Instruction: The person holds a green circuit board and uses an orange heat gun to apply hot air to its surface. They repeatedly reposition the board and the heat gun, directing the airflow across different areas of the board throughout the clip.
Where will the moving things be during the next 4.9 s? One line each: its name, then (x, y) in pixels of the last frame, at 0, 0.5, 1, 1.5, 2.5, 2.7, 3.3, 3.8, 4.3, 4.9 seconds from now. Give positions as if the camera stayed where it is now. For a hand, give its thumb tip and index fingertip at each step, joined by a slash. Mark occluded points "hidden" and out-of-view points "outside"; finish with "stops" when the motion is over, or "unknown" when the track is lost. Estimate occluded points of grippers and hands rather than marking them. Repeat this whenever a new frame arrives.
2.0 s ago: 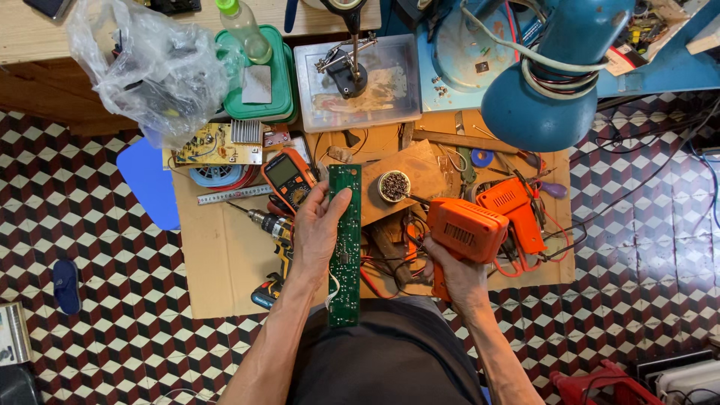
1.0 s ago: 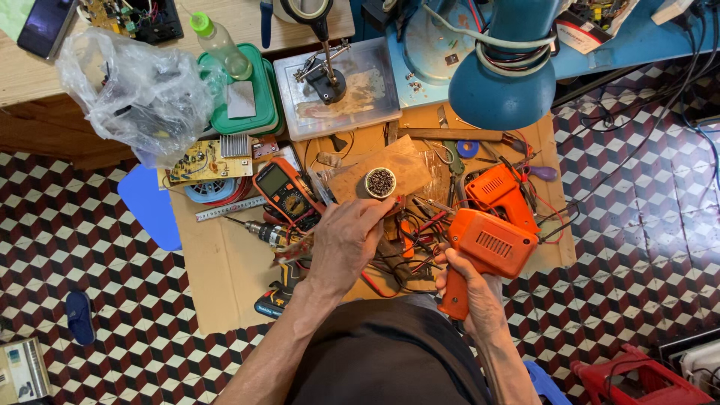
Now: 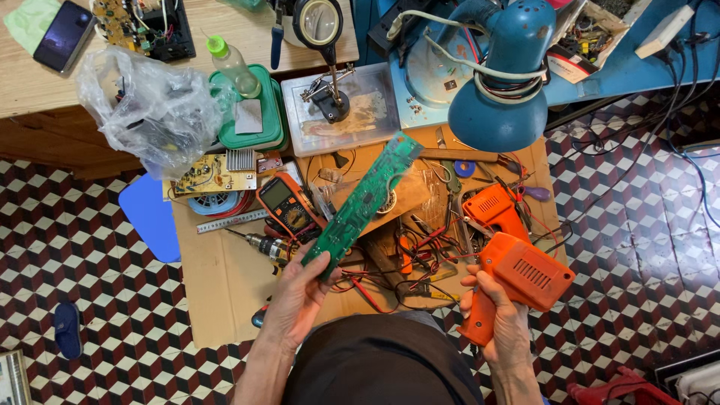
long green circuit board: (362, 205) (321, 220) (313, 206) (308, 198) (303, 170) (300, 170) (404, 205) (405, 197) (406, 196) (416, 213)
orange heat gun: (523, 273) (468, 240) (458, 232) (454, 228) (475, 199) (478, 211) (518, 308) (473, 312) (473, 299) (488, 311)
wooden block: (394, 194) (394, 194) (394, 194) (394, 194) (381, 190) (376, 196) stops
left hand: (321, 256)/(320, 242) (315, 278)/(313, 261) (327, 253)/(322, 237) (324, 241)/(320, 227) (319, 208)/(316, 197) (315, 210)/(315, 199) (392, 246)/(391, 241) (389, 250)/(391, 234) (384, 250)/(380, 234) (373, 253)/(369, 248)
right hand: (484, 278)/(477, 268) (433, 249)/(436, 243) (427, 246)/(429, 239) (419, 242)/(424, 236) (444, 197)/(437, 193) (446, 206)/(444, 202) (477, 300)/(478, 287) (434, 314)/(436, 304) (434, 304)/(432, 294) (447, 312)/(446, 296)

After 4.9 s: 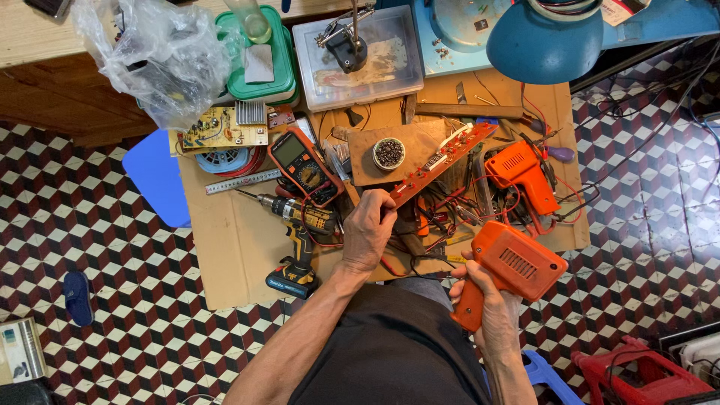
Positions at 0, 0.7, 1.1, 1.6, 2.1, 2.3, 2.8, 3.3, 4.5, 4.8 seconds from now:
long green circuit board: (439, 164) (433, 168) (431, 154) (422, 152) (423, 147) (418, 151) (423, 147) stops
orange heat gun: (515, 264) (513, 265) (515, 263) (518, 260) (483, 256) (484, 252) (457, 174) (454, 181) (457, 182) (460, 185)
left hand: (392, 209)/(388, 202) (387, 203)/(379, 180) (395, 197)/(391, 175) (388, 205)/(391, 191) (396, 208)/(397, 193) (395, 210)/(395, 192) (400, 212)/(402, 196) (400, 211)/(403, 195) (400, 207)/(405, 204) (405, 211)/(408, 209)
right hand: (472, 266)/(469, 252) (472, 268)/(468, 256) (473, 266)/(470, 254) (475, 263)/(471, 252) (446, 265)/(443, 258) (446, 261)/(444, 249) (419, 187)/(423, 185) (419, 195)/(422, 192) stops

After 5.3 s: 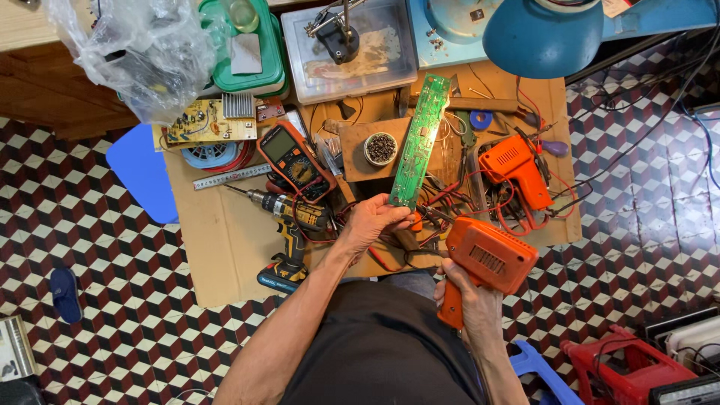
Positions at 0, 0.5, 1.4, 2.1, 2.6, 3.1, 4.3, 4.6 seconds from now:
orange heat gun: (489, 258) (479, 252) (477, 243) (478, 243) (478, 241) (475, 238) (535, 226) (546, 222)
left hand: (404, 208)/(406, 203) (403, 207)/(405, 204) (403, 209)/(405, 206) (401, 209)/(404, 206) (401, 209)/(403, 206) (398, 209)/(401, 212) (440, 50)/(435, 41) (440, 48)/(438, 31)
right hand: (450, 264)/(450, 257) (441, 260)/(438, 252) (439, 253)/(440, 257) (441, 253)/(440, 255) (441, 252)/(442, 253) (438, 249)/(438, 253) (496, 230)/(495, 220) (507, 222)/(496, 220)

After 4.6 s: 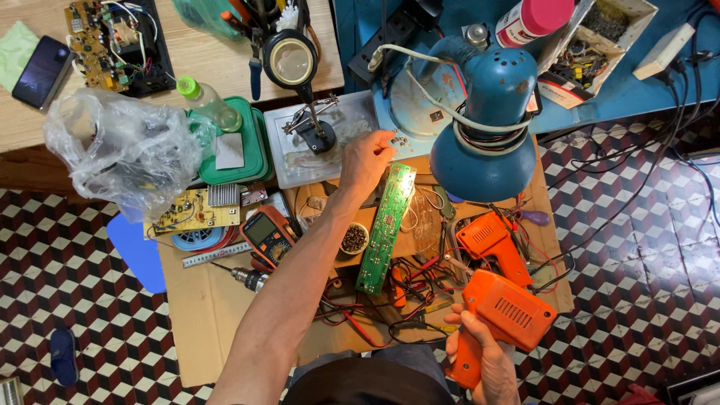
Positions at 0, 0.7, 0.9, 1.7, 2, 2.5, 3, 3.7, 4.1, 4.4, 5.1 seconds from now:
long green circuit board: (386, 228) (392, 223) (408, 248) (285, 284) (288, 282) (298, 277) (359, 264) (393, 252) (378, 245) stops
orange heat gun: (506, 312) (507, 329) (530, 347) (418, 282) (412, 280) (440, 315) (467, 345) (464, 323) (473, 344) (452, 332) (412, 281)
left hand: (394, 148)/(392, 134) (400, 203)/(391, 204) (402, 234)/(392, 230) (264, 262)/(292, 255) (262, 257)/(301, 247) (275, 250)/(320, 244) (358, 249)/(365, 246) (389, 294)/(403, 286) (375, 282)/(382, 276) (374, 284)/(381, 279) (365, 286)/(370, 280)
right hand: (467, 313)/(460, 307) (468, 334)/(458, 319) (487, 341)/(478, 328) (380, 294)/(383, 286) (376, 297)/(386, 282) (394, 323)/(398, 304) (413, 343)/(423, 313) (412, 319)/(432, 301) (422, 340)/(430, 327) (409, 338)/(412, 325) (376, 294)/(380, 284)

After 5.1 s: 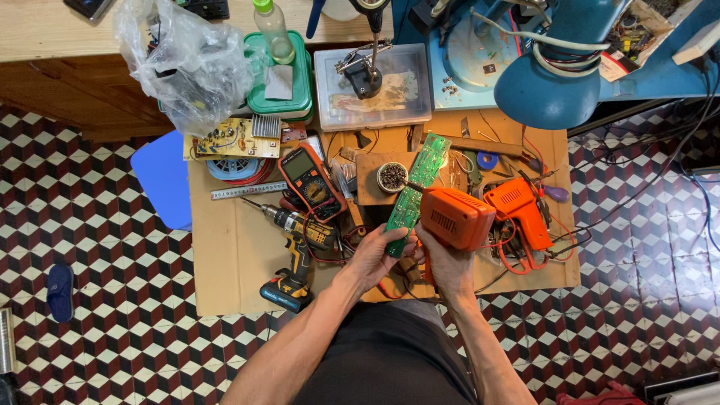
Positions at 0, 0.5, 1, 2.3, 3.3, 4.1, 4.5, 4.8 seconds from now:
orange heat gun: (456, 220) (481, 255) (470, 270) (464, 266) stops
left hand: (401, 229)/(404, 226) (382, 213)/(407, 219) stops
right hand: (420, 229)/(422, 223) (440, 261)/(440, 249) (433, 277)/(432, 272) (429, 275)/(430, 269) stops

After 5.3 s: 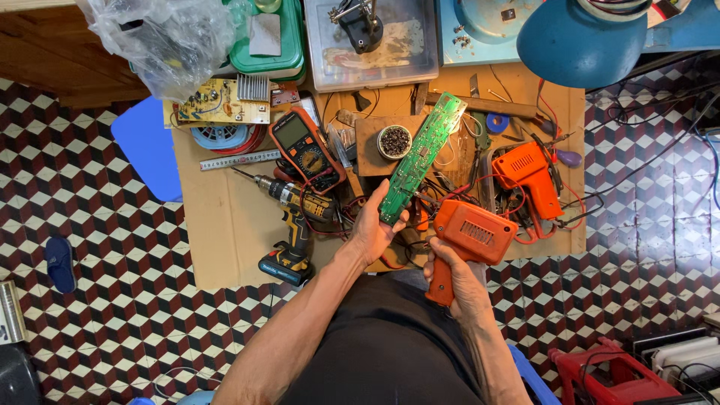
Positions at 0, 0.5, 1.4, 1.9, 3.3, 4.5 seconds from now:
long green circuit board: (422, 159) (423, 159) (424, 157) (426, 163) (359, 232) (441, 156)
orange heat gun: (472, 234) (475, 234) (499, 242) (499, 234) (465, 193) (573, 220)
left hand: (385, 181)/(404, 188) (384, 180)/(404, 188) (384, 184)/(402, 191) (396, 204)/(398, 202) (365, 169)/(366, 178) (433, 180)/(450, 127)
right hand: (436, 243)/(437, 240) (436, 242)/(438, 239) (460, 246)/(460, 238) (454, 240)/(457, 230) (426, 207)/(431, 200) (528, 220)/(526, 212)

